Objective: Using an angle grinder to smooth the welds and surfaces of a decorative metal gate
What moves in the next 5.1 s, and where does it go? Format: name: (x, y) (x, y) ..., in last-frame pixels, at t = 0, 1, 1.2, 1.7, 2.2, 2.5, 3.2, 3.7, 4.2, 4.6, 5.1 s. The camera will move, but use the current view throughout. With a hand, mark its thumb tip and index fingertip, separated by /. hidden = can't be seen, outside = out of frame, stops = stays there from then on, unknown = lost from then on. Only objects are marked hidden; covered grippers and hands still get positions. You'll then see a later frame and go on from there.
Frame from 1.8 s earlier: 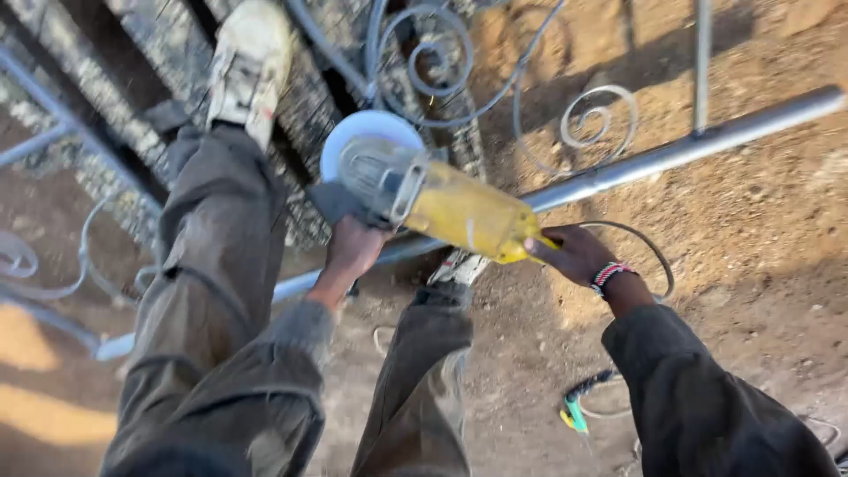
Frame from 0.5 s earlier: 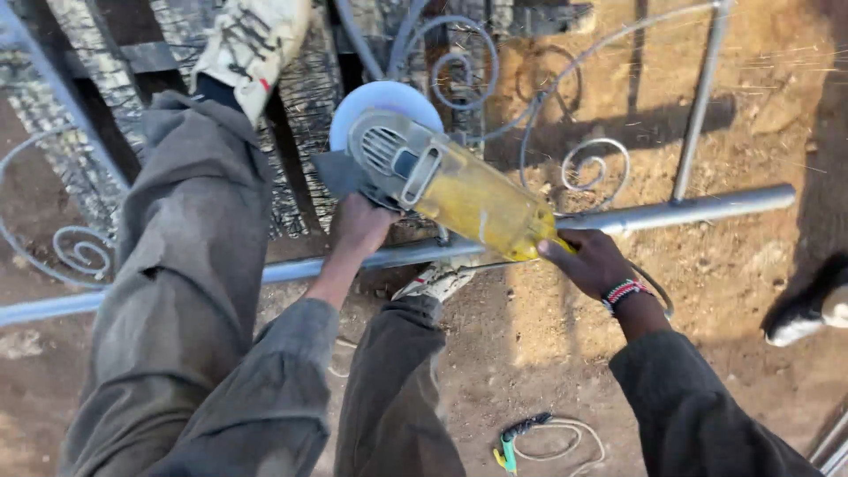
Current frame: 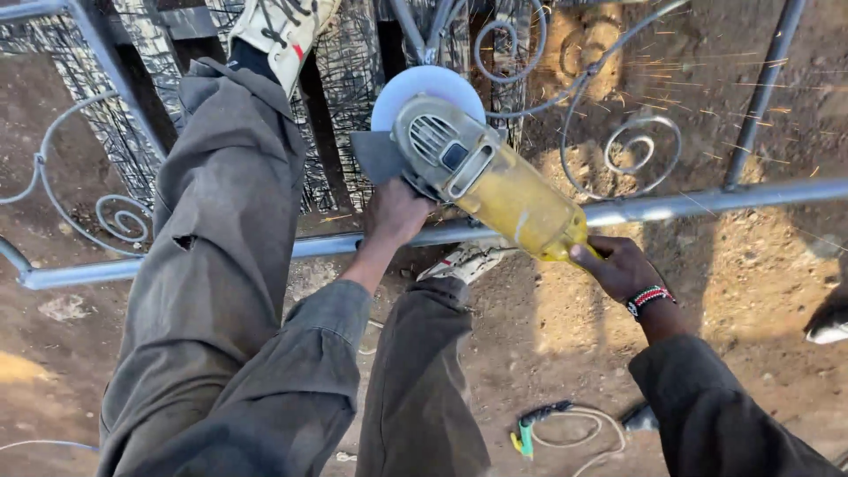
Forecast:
yellow angle grinder: (488, 180) (484, 173) (500, 142) (509, 129) (515, 147) stops
left hand: (430, 213)/(428, 214) (435, 185)/(431, 194) (434, 148)/(428, 148) (363, 96)/(362, 75) (204, 22)/(210, 20) (215, 38)/(214, 14) (209, 66)/(221, 69) (207, 52)/(210, 82) (204, 79)/(196, 73) (203, 67)/(198, 44) outside
right hand: (572, 250)/(575, 255) (555, 239)/(553, 228) (555, 222)/(558, 222) (550, 192)/(570, 178) (297, 33)/(283, 27) (304, 24)/(317, 62) (313, 115)/(313, 116) (299, 121)/(285, 137) (300, 110)/(292, 102) (301, 68)/(311, 56) (306, 56)/(323, 63)

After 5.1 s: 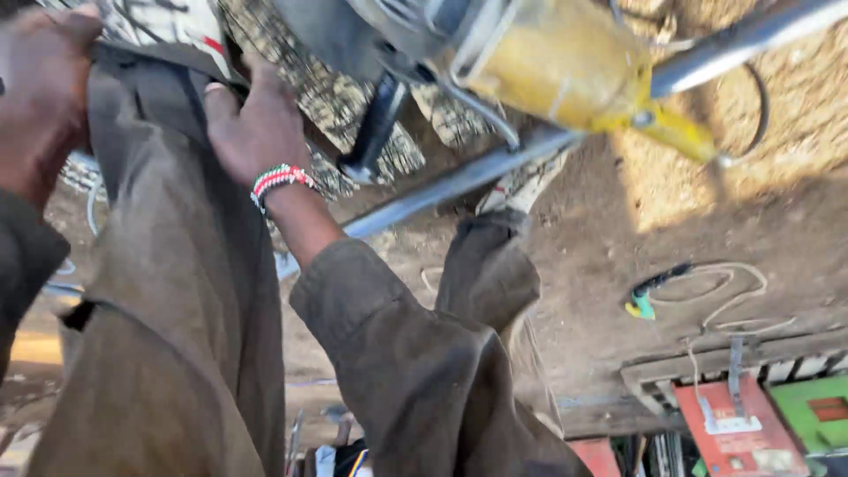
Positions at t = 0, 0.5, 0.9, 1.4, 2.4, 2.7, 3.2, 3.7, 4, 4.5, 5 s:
yellow angle grinder: (510, 46) (510, 46) (510, 46) (510, 46) (510, 46) (510, 46) (497, 52) (480, 109) (481, 153) (486, 151) (476, 125)
left hand: (85, 22)/(87, 27) (355, 189)/(360, 194) (486, 255)/(482, 249) (497, 211)/(496, 216) (458, 210)/(461, 201) (462, 219)/(452, 235) (412, 107)/(406, 124) (408, 161)/(400, 170) (419, 209)/(405, 212) (436, 183)/(422, 190) (445, 169)/(433, 194)
right hand: (226, 91)/(256, 70) (529, 260)/(539, 247) (522, 226)/(519, 213) (539, 216)/(533, 217) (545, 203)/(547, 194) (584, 211)/(571, 219) (650, 109)/(603, 121) (603, 185)/(596, 176) (616, 212)/(602, 209) (632, 212)/(642, 201) (648, 180)/(672, 153)

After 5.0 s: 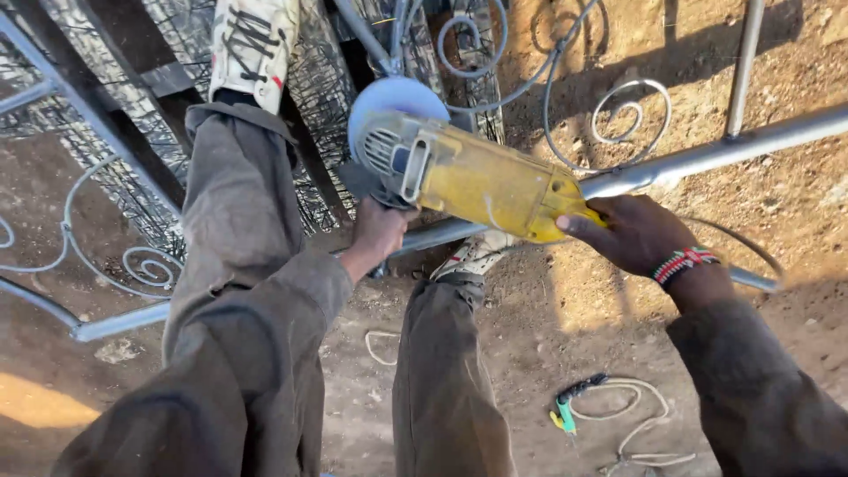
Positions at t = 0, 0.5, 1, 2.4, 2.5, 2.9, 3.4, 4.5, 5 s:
yellow angle grinder: (450, 178) (436, 180) (420, 171) (423, 209) (417, 203) (425, 205) (420, 206) (392, 176) (395, 159)
left hand: (420, 212)/(408, 227) (406, 220)/(397, 214) (377, 211)/(364, 225) (371, 222)/(361, 225) (370, 221)/(362, 224) (361, 213)/(355, 216) (365, 215)/(354, 214) (327, 195)/(313, 192) (344, 141)/(326, 145)
right hand: (555, 219)/(573, 217) (533, 236)/(565, 258) (507, 208)/(540, 247) (511, 273)/(518, 297) (514, 263)/(520, 288) (497, 277)/(501, 298) (497, 279)/(497, 303) (481, 254)/(481, 288) (477, 250)/(446, 283)

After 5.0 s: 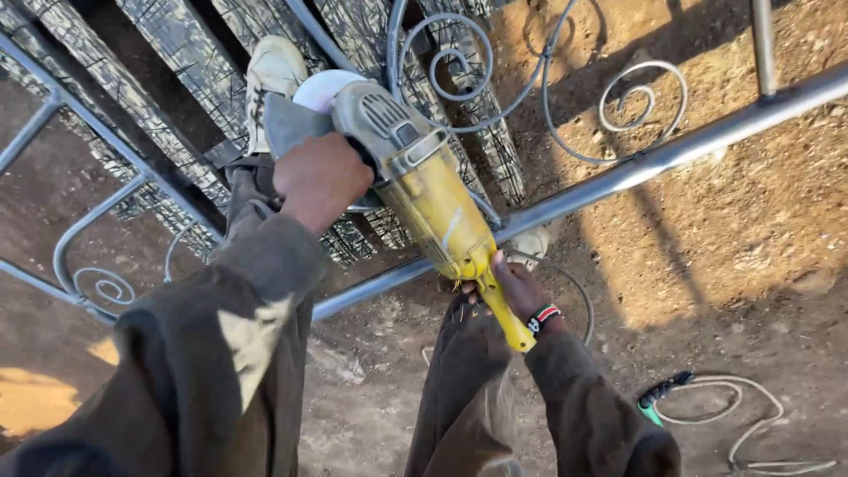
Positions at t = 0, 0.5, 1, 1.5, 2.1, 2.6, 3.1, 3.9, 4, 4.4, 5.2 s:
yellow angle grinder: (417, 179) (470, 221) (456, 192) (455, 187) (476, 191) (479, 177) (476, 189) (518, 219) (542, 197) (580, 167) (571, 153)
left hand: (350, 176)/(339, 182) (405, 225)/(387, 228) (397, 178)/(376, 180) (384, 194)/(374, 199) (414, 187)/(399, 195) (422, 185)/(402, 192) (405, 199)/(384, 202) (449, 217)/(428, 217) (472, 194)/(451, 198) (532, 159)/(502, 160) (497, 150)/(475, 148)
right hand: (488, 253)/(466, 288) (533, 287)/(533, 317) (516, 266)/(490, 297) (528, 257)/(530, 286) (546, 253)/(544, 305) (554, 248)/(547, 294) (545, 264)/(537, 305) (570, 314)/(553, 346) (590, 295)/(570, 329) (613, 272)/(589, 305) (642, 252)/(624, 294)

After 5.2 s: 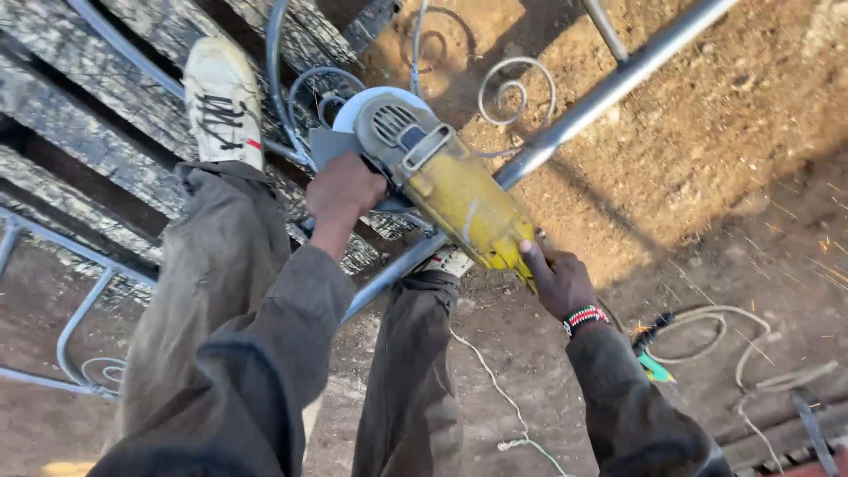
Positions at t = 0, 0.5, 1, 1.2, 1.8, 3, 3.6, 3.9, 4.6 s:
yellow angle grinder: (440, 172) (449, 156) (471, 181) (461, 216) (443, 185) (496, 181) (482, 194) (460, 204) (496, 193)
left hand: (374, 188)/(363, 187) (381, 163)/(371, 167) (407, 170)/(397, 184) (410, 192)/(391, 198) (399, 153)/(372, 150) (527, 120)/(508, 106) (506, 140)/(493, 122) (469, 153)/(451, 127) (515, 148)/(498, 139)
right hand: (519, 242)/(524, 278) (518, 247)/(520, 290) (523, 263)/(516, 302) (512, 291)/(493, 326) (476, 275)/(452, 297) (449, 261)/(401, 240) (432, 272)/(392, 259) (426, 291)/(394, 302) (438, 272)/(409, 287)

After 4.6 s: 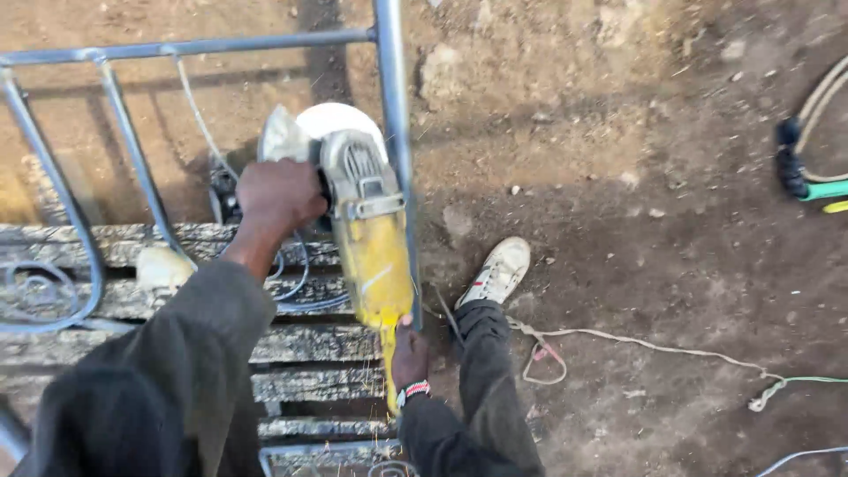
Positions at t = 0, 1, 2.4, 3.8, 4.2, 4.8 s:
yellow angle grinder: (371, 231) (341, 123) (340, 110) (353, 49) (355, 17) (326, 45)
left hand: (320, 201)/(299, 210) (301, 63)/(290, 53) (269, 59)/(243, 48) unknown
right hand: (404, 324)/(392, 354) (378, 229)/(335, 249) (368, 216)/(344, 250) (388, 172)/(357, 214) (398, 137)/(390, 209) (393, 121)/(404, 184)

